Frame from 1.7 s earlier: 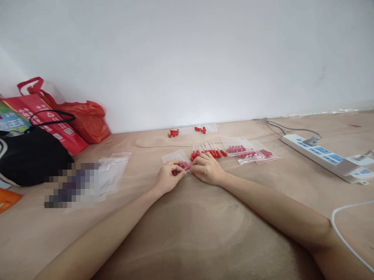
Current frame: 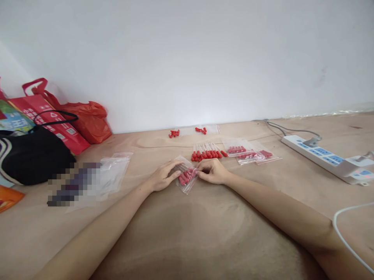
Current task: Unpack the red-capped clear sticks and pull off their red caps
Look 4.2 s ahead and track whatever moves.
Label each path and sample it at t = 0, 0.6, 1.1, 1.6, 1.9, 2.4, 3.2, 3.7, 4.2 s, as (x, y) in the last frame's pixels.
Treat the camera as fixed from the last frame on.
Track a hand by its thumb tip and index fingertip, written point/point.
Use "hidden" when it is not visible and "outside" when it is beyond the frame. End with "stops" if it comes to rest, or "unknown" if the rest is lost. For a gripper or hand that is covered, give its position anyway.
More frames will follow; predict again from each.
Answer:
bunch of red-capped clear sticks: hidden hidden hidden hidden (195, 175) (201, 175) (215, 172) (217, 171) (213, 141)
left hand: (180, 172)/(183, 163) (184, 183)/(185, 170) (184, 183)/(184, 172) (184, 181)/(184, 173) (184, 181)/(184, 173) (183, 181)/(183, 174) (198, 175)/(197, 170) (202, 180)/(202, 172) (187, 159)/(185, 160)
right hand: (198, 173)/(198, 177) (198, 187)/(196, 170) (195, 190)/(195, 176) (195, 186)/(196, 179) (197, 182)/(195, 176) (201, 170)/(204, 166) (215, 168)/(218, 165) (219, 179)/(218, 172) (209, 143)/(212, 141)

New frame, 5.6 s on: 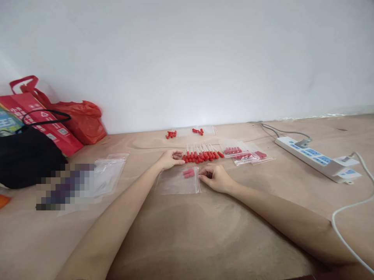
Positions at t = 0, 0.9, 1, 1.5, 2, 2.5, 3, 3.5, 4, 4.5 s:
clear zip bag: (178, 181) (182, 183) (182, 183) (182, 183) (181, 183) (177, 185) (177, 185) (177, 185) (178, 187) (140, 170)
bunch of red-capped clear sticks: (186, 173) (189, 177) (189, 178) (201, 174) (205, 150) (182, 165) (179, 157) (179, 158) (179, 158) hidden
left hand: (187, 164)/(184, 154) (185, 188)/(187, 172) (186, 188)/(186, 172) (185, 189)/(186, 173) (185, 173)/(188, 174) (188, 161)/(185, 164) (187, 156)/(179, 156) (180, 162)/(177, 164) (179, 181)/(174, 177) (132, 168)/(132, 162)
right hand: (201, 177)/(199, 179) (192, 183)/(194, 176) (192, 187)/(196, 178) (203, 179)/(205, 171) (210, 154)/(210, 150) (194, 182)/(185, 177) (195, 182)/(192, 181) (193, 188)/(192, 184) (195, 193)/(193, 190) (229, 145)/(231, 145)

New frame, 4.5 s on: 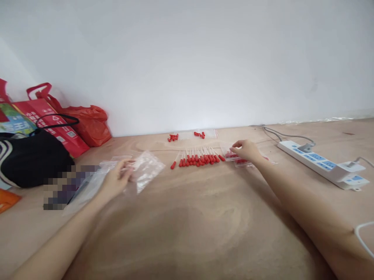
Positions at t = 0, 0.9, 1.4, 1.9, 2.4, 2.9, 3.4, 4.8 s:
clear zip bag: (142, 172) (115, 181) stops
clear zip bag: (233, 151) (235, 148) (195, 152) (184, 192) stops
left hand: (134, 169)/(134, 164) (172, 172)/(172, 168) (161, 162)/(165, 158) (204, 208)/(206, 178) (205, 194)/(208, 179) (198, 181)/(201, 186) (192, 179)/(197, 185) (181, 197)/(183, 176)
right hand: (231, 148)/(232, 149) (243, 148)/(243, 150) (214, 146)/(218, 149) (197, 178)/(201, 171) (202, 186)/(200, 169) (203, 186)/(201, 170) (206, 190)/(200, 188) (200, 185)/(196, 182)

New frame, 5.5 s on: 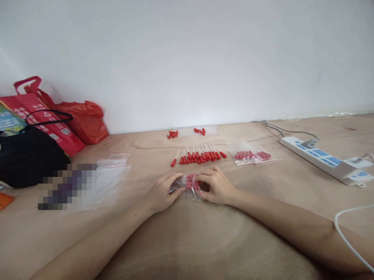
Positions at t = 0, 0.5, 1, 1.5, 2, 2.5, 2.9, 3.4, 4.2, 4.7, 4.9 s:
bunch of red-capped clear sticks: (191, 182) (201, 180) (213, 143) (181, 156) stops
bunch of red-capped clear sticks: hidden hidden (187, 179) (187, 179) (187, 179) (187, 179) (185, 180) (187, 182) (200, 183) (204, 182) (216, 176)
left hand: (184, 188)/(185, 177) (182, 188)/(183, 178) (179, 182)/(180, 173) (178, 166)/(174, 154) (181, 168)/(179, 155) (180, 166)/(177, 157) (176, 164)/(172, 159) (184, 192)/(186, 178) (185, 194)/(186, 177) stops
right hand: (197, 193)/(193, 184) (203, 187)/(201, 180) (223, 146)/(224, 143) (181, 155)/(182, 152) (200, 161)/(196, 161) (197, 185)/(194, 175) (194, 186)/(192, 174) (195, 190)/(190, 175) (206, 192)/(200, 185) (210, 189)/(207, 183) (224, 181)/(222, 175)

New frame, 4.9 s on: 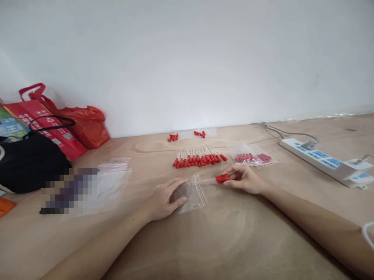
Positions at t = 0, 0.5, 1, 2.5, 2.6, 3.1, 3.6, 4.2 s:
clear zip bag: (187, 195) (183, 194) (165, 198) (141, 170) (139, 169) (142, 171) stops
clear zip bag: (244, 156) (244, 156) (244, 156) (244, 156) (244, 156) (245, 156) (249, 152) (186, 205)
bunch of red-capped clear sticks: (217, 179) (208, 149) (183, 156) hidden hidden hidden hidden hidden
red-capped clear stick: hidden hidden hidden (160, 159) (160, 159) (176, 162) stops
left hand: (184, 198)/(189, 181) (187, 202)/(196, 188) (162, 187)/(159, 179) (140, 161)/(140, 157) (153, 160)/(152, 156) (175, 160)/(174, 156) (172, 158)/(173, 160) (174, 170)/(176, 169)
right hand: (225, 185)/(223, 178) (212, 152)/(214, 149) (186, 158)/(183, 156) (250, 154)/(252, 152) (253, 153)/(256, 151) (250, 154)/(257, 153) (256, 147)/(259, 152) (188, 185)/(192, 182)

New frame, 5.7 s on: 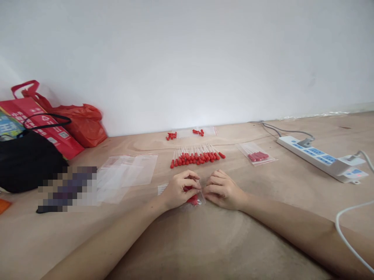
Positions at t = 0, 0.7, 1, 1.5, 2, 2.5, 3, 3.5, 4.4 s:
bunch of red-capped clear sticks: hidden hidden hidden hidden hidden (193, 187) (200, 188) (209, 180) (207, 140)
left hand: (199, 189)/(200, 192) (197, 187)/(199, 196) (196, 187)/(196, 196) (189, 204)/(194, 184) (187, 197)/(191, 182) (188, 194)/(191, 182) (186, 192)/(190, 184) stops
right hand: (205, 194)/(205, 195) (205, 191)/(204, 194) (206, 192)/(206, 195) (206, 193)/(203, 196) (199, 207)/(194, 185) (199, 196)/(203, 189) (206, 192)/(207, 188) (211, 186)/(207, 182) (206, 141)/(207, 138)

